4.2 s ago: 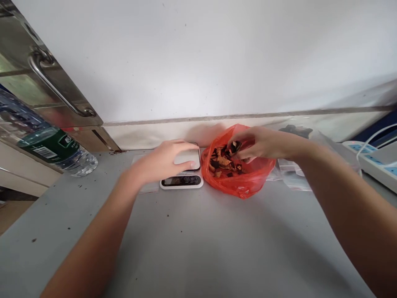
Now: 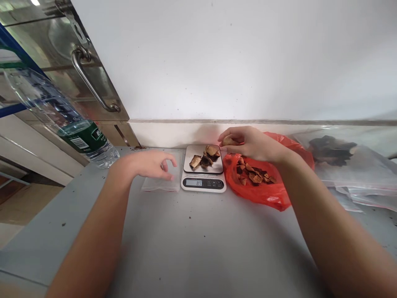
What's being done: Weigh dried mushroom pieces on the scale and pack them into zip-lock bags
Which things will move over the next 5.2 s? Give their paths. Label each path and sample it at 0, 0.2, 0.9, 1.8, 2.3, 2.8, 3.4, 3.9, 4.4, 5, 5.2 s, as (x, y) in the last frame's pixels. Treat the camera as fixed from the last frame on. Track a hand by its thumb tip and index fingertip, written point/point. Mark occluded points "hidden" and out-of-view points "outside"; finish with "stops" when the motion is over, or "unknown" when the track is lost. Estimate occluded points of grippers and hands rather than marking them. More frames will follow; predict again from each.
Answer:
clear zip-lock bag: (161, 180) (161, 180) (165, 173) (165, 172) (165, 172) (165, 172) (166, 172) (165, 173) (170, 163) (181, 160) (185, 158)
brown dried mushroom piece: (212, 151) (212, 151) (212, 151) (215, 149) (216, 148) (235, 139) hidden hidden hidden hidden hidden
small dried mushroom piece: (230, 141) (232, 146) (242, 153) (192, 153) stops
left hand: (175, 181)/(174, 169) (167, 194)/(170, 177) (164, 187)/(164, 186) (164, 186)/(164, 186) (166, 184)/(165, 185) (168, 184)/(165, 186) (169, 184)/(166, 185) (168, 185)/(166, 186) (174, 169)/(172, 169) (183, 152)/(184, 141) (202, 188)/(200, 125)
right hand: (220, 148)/(218, 148) (225, 150)/(223, 150) (241, 156)/(234, 154) (194, 148)/(201, 158) (216, 154)/(206, 154) (229, 143)/(223, 144) (240, 155)/(236, 156) (231, 161)/(226, 158) (229, 155)/(226, 152) (190, 155)/(196, 164) (180, 155)/(196, 158)

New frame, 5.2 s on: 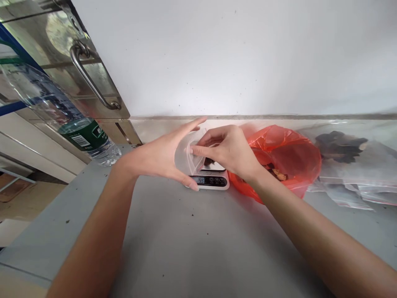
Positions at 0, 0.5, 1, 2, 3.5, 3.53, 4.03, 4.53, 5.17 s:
clear zip-lock bag: (188, 155) (176, 162) (168, 167) (158, 170) (167, 169) (166, 169) (163, 171) (165, 171) (174, 169)
bunch of dried mushroom pieces: (205, 157) (205, 157) (205, 157) (197, 153) (160, 174) (160, 174) (156, 177) (157, 178) (165, 179)
small dried mushroom piece: (196, 150) (196, 150) (196, 150) (196, 150) (196, 150) (196, 150) (201, 156) (207, 155) (194, 150)
left hand: (205, 185)/(202, 121) (192, 175)/(189, 144) (187, 178)/(184, 159) (178, 176)/(175, 156) (192, 168)/(185, 153) (190, 169)/(183, 153) (187, 173)/(179, 162) (185, 174)/(178, 165) (196, 177)/(190, 159)
right hand: (182, 151)/(199, 155) (210, 137)/(219, 145) (243, 158)/(247, 161) (204, 164)/(195, 158) (191, 136)/(189, 137) (192, 138)/(189, 138) (205, 163)/(204, 169) (217, 164)/(204, 164) (200, 154)/(191, 154)

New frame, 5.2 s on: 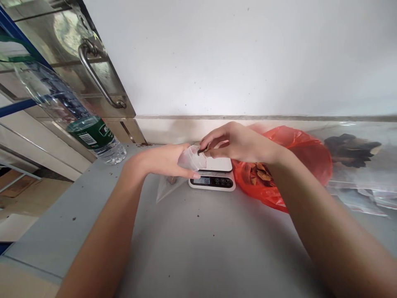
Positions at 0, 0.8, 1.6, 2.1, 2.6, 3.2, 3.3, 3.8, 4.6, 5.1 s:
clear zip-lock bag: (180, 169) (215, 153) (228, 145) (221, 139) (215, 141) (217, 150) (216, 150) (219, 149) (224, 155) (225, 149)
bunch of dried mushroom pieces: (172, 179) (219, 172) (227, 166) (224, 157) (209, 156) (212, 170) (212, 168) (212, 166) (216, 175) (213, 166)
left hand: (204, 177)/(196, 159) (217, 161)/(217, 150) (210, 150)/(210, 133) (204, 128)/(197, 131) (196, 121)/(195, 130) (201, 127)/(198, 136) (200, 127)/(198, 138) (207, 131)/(206, 139) (209, 129)/(208, 140) (214, 134)/(210, 144)
right hand: (207, 154)/(198, 154) (218, 136)/(231, 136) (236, 124)/(257, 129) (235, 119)/(251, 121) (236, 129)/(244, 134) (234, 137)/(242, 143) (233, 137)/(242, 143) (230, 141)/(249, 147) (224, 141)/(246, 144) (221, 133)/(240, 135)

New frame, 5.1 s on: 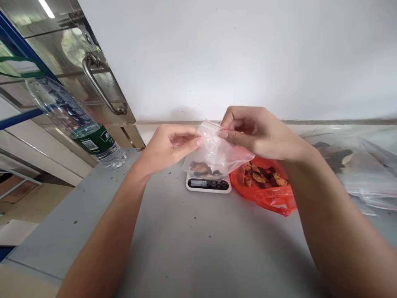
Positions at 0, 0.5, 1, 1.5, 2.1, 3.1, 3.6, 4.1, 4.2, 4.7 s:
clear zip-lock bag: (214, 154) (218, 155) (227, 161) (224, 144) (229, 147) (361, 154) (379, 156) stops
bunch of dried mushroom pieces: (204, 169) (206, 172) (210, 178) (208, 162) (207, 158) (366, 137) (369, 141) stops
left hand: (207, 140)/(204, 149) (212, 146)/(205, 158) (223, 164)/(216, 166) (216, 149)/(210, 148) (209, 153)/(210, 141) (318, 182)/(311, 185) (221, 169)/(218, 180) (203, 183)/(207, 190) (204, 185)/(208, 190) (207, 188)/(213, 192)
right hand: (213, 139)/(230, 140) (212, 137)/(237, 140) (222, 128)/(241, 135) (231, 132)/(267, 137) (234, 152)/(235, 152) (383, 163)/(356, 140) (290, 162)/(275, 164) (255, 176)/(248, 184) (259, 177)/(252, 186) (256, 180)/(249, 187)

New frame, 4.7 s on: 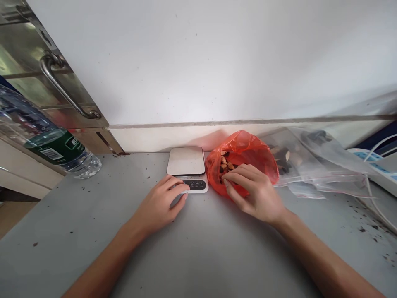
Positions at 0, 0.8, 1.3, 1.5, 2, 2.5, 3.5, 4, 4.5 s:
clear zip-lock bag: (324, 149) (324, 149) (324, 149) (324, 149) (324, 149) (324, 149) (324, 149) (322, 143) (330, 142)
bunch of dried mushroom pieces: (316, 137) (316, 137) (316, 137) (316, 137) (316, 137) (316, 137) (316, 137) (319, 133) (329, 134)
left hand: (183, 191)/(190, 194) (183, 192)/(190, 194) (182, 190)/(188, 191) (183, 190)/(189, 192) (184, 192)/(189, 194) (185, 193)/(191, 195) (224, 189)/(233, 187) (250, 190)/(266, 184) (261, 193)/(272, 176)
right hand: (226, 179)/(220, 186) (222, 183)/(220, 190) (223, 183)/(220, 189) (225, 181)/(221, 188) (225, 181)/(222, 187) (225, 181)/(222, 188) (262, 157)/(253, 168) (311, 144)/(316, 139) (337, 143)/(330, 145)

